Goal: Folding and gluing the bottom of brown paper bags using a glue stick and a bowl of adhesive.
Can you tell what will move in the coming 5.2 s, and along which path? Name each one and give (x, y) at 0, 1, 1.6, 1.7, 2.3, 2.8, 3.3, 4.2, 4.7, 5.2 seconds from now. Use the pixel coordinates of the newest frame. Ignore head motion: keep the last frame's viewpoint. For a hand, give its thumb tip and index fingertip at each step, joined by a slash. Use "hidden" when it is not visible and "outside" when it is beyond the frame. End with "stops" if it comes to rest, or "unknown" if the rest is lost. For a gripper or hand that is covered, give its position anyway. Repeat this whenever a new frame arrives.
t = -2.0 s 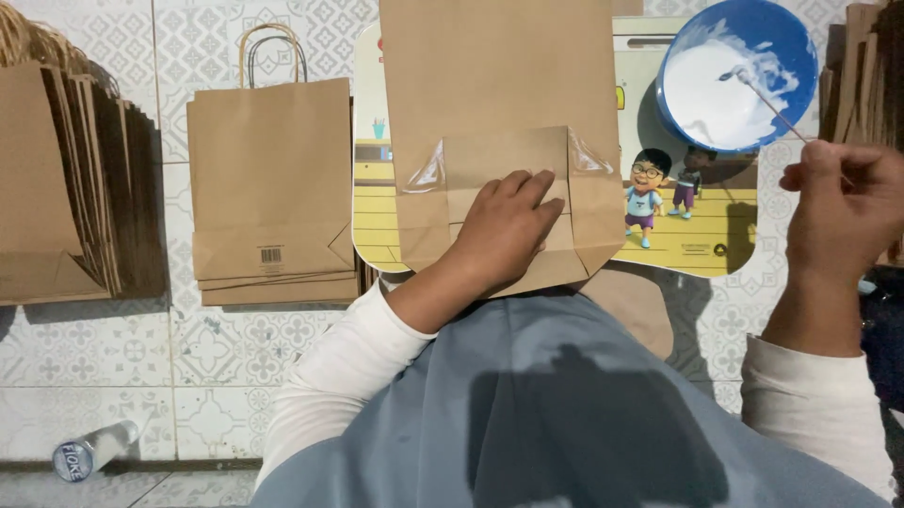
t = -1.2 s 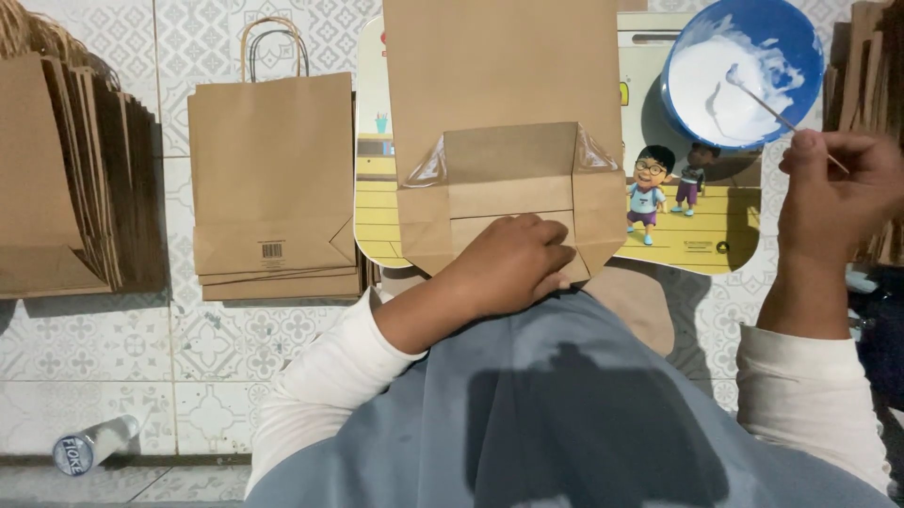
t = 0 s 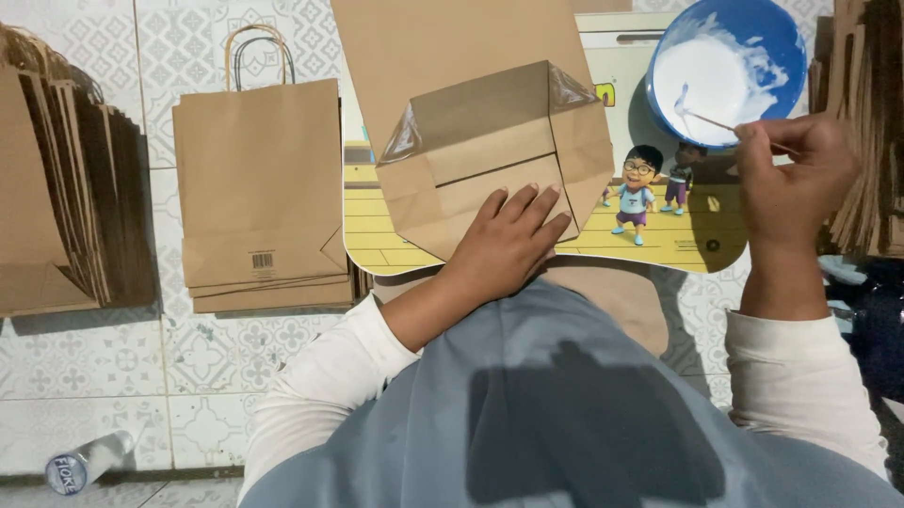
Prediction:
thin wooden glue stick: (743, 133) (666, 195) (671, 192) (679, 185) (657, 196) (653, 193) (671, 187) (649, 218) (661, 200) (655, 229)
right hand: (751, 124)/(768, 143) (692, 184)/(708, 195) (696, 186)/(712, 194) (709, 178)/(722, 191) (662, 191)/(675, 199) (657, 187)/(668, 195) (699, 183)/(714, 195) (664, 213)/(676, 220) (677, 195)/(691, 205) (673, 225)/(687, 232)

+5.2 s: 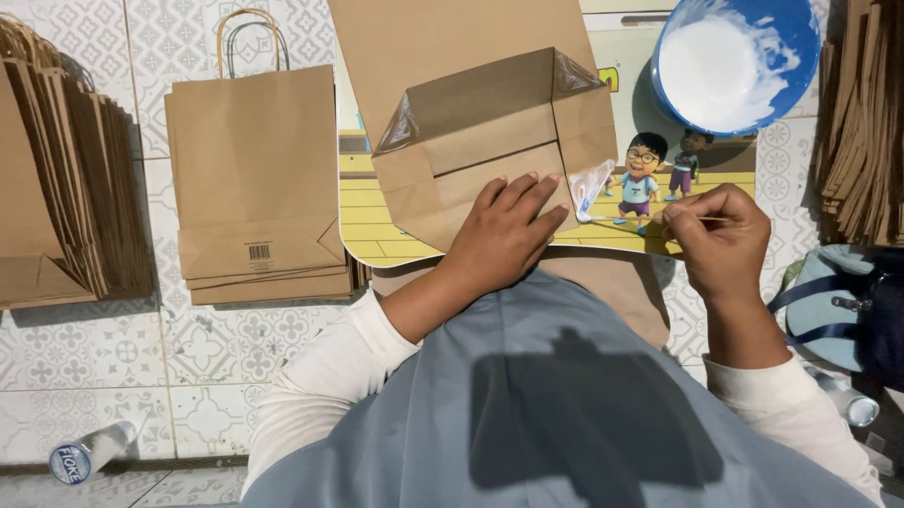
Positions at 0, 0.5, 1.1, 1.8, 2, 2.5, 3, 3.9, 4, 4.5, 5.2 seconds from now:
brown paper bag: (470, 86) (480, 83) (418, 85) (419, 85) (420, 86) (421, 85) (422, 84) (420, 86) stops
thin wooden glue stick: (658, 219) (655, 217) (662, 186) (639, 189) (612, 221) (596, 241) (641, 186) (580, 261) (580, 260) (588, 246) (773, 116)
left hand: (550, 234)/(559, 204) (473, 254)/(486, 233) (509, 242)/(516, 222) (511, 253)/(511, 192) (513, 252)/(513, 191) (505, 241)/(512, 190) (505, 243)/(511, 189) (507, 242)/(517, 192) (507, 242)/(518, 192) (509, 243)/(517, 191) (506, 249)/(510, 195)
right hand: (676, 214)/(691, 222) (667, 211)/(680, 217) (685, 181)/(702, 196) (662, 188)/(677, 198) (619, 215)/(638, 219) (601, 235)/(614, 231) (648, 206)/(639, 184) (581, 266)/(575, 254) (585, 263)/(579, 252) (594, 254)/(587, 240) (807, 149)/(802, 118)

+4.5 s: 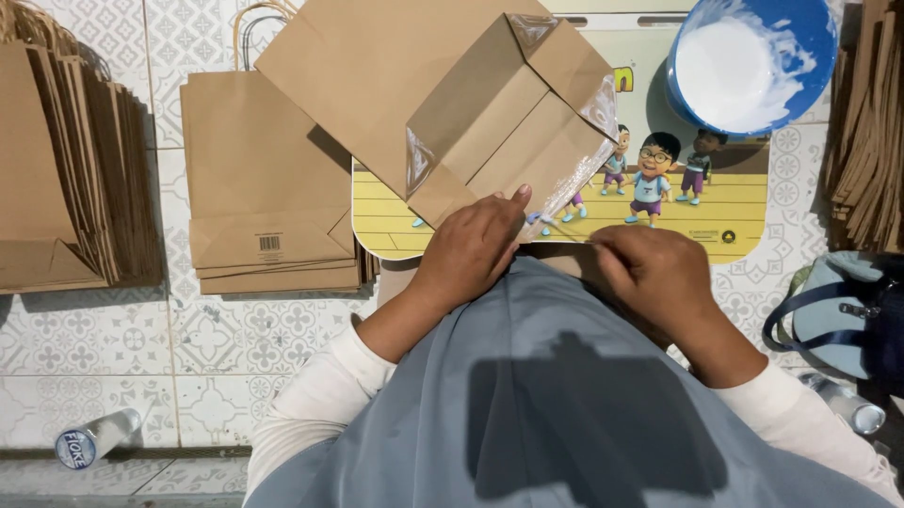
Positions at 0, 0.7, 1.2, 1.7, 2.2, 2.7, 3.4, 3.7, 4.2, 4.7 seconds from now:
thin wooden glue stick: (597, 244) (788, 116) (783, 94) (564, 243) (556, 245) (535, 245) (552, 236) (543, 232) (558, 245) (551, 235)
left hand: (519, 239)/(529, 187) (516, 245)/(522, 190) (501, 257)/(500, 201) (472, 247)/(466, 193) stops
right hand: (603, 252)/(597, 238) (820, 149)/(815, 119) (818, 122)/(809, 88) (591, 246)/(576, 238) (564, 249)/(561, 238) (534, 250)/(529, 244) (560, 241)/(560, 229) (549, 235)/(549, 226) (572, 251)/(568, 242) (562, 236)/(560, 227)

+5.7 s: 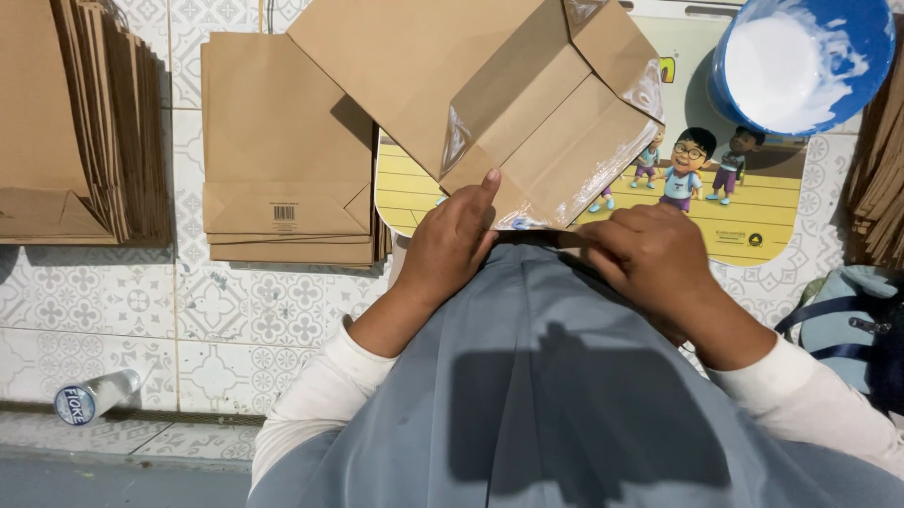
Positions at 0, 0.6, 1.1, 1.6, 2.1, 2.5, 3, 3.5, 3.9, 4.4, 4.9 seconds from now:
brown paper bag: (475, 65) (479, 62) (478, 60) (520, 71) (533, 70) stops
thin wooden glue stick: (583, 234) (591, 232) (686, 227) (849, 129) (843, 115) stops
left hand: (493, 231)/(497, 172) (492, 232)/(496, 171) (493, 226)/(501, 175) (480, 247)/(491, 196) (416, 221)/(436, 160) (406, 129)/(398, 57) (474, 191)/(476, 156) (483, 203)/(476, 157) (486, 201)/(475, 159) (479, 181)/(473, 165) (473, 189)/(473, 171)
right hand: (590, 243)/(586, 232) (601, 238)/(595, 227) (712, 235)/(706, 223) (884, 131)/outside (640, 58)/(628, 24) (650, 53)/(606, 51) (593, 182)/(578, 162) (623, 175)/(604, 133) (615, 187)/(605, 143) (614, 181)/(609, 134) (606, 166)/(606, 127)

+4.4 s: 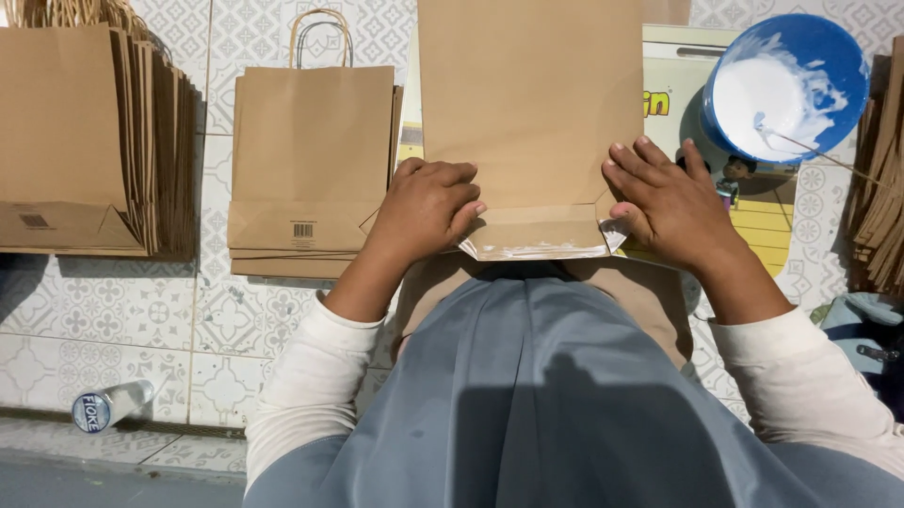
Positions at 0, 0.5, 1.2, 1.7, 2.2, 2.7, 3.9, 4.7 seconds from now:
left hand: (481, 207)/(477, 193) (476, 214)/(477, 198) (467, 215)/(470, 199) (455, 215)/(455, 187) (468, 225)/(470, 197) (457, 192)/(460, 185) (474, 213)/(455, 157) (503, 198)/(513, 173)
right hand: (609, 211)/(606, 168) (602, 197)/(603, 161) (618, 216)/(600, 186) (621, 199)/(617, 164) (617, 204)/(620, 165) (627, 199)/(616, 165) (610, 223)/(634, 166) (603, 181)/(621, 154)

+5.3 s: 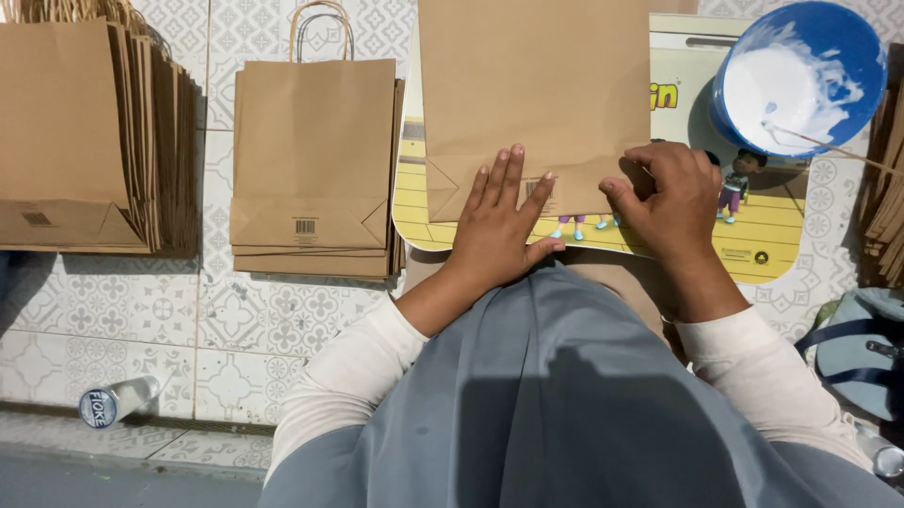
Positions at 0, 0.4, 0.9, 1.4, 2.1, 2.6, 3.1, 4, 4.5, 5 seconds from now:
left hand: (566, 246)/(547, 174) (566, 251)/(548, 171) (568, 262)/(538, 163) (555, 257)/(519, 156) (562, 265)/(519, 158) (548, 260)/(496, 159) (518, 254)/(458, 164) (519, 254)/(476, 163) stops
right hand: (609, 177)/(628, 150) (546, 220)/(560, 172) (537, 226)/(563, 163) (524, 233)/(545, 165) (563, 207)/(593, 154) (573, 212)/(604, 155) (600, 220)/(631, 163) (576, 225)/(602, 151) (569, 202)/(596, 143) (575, 198)/(606, 144)

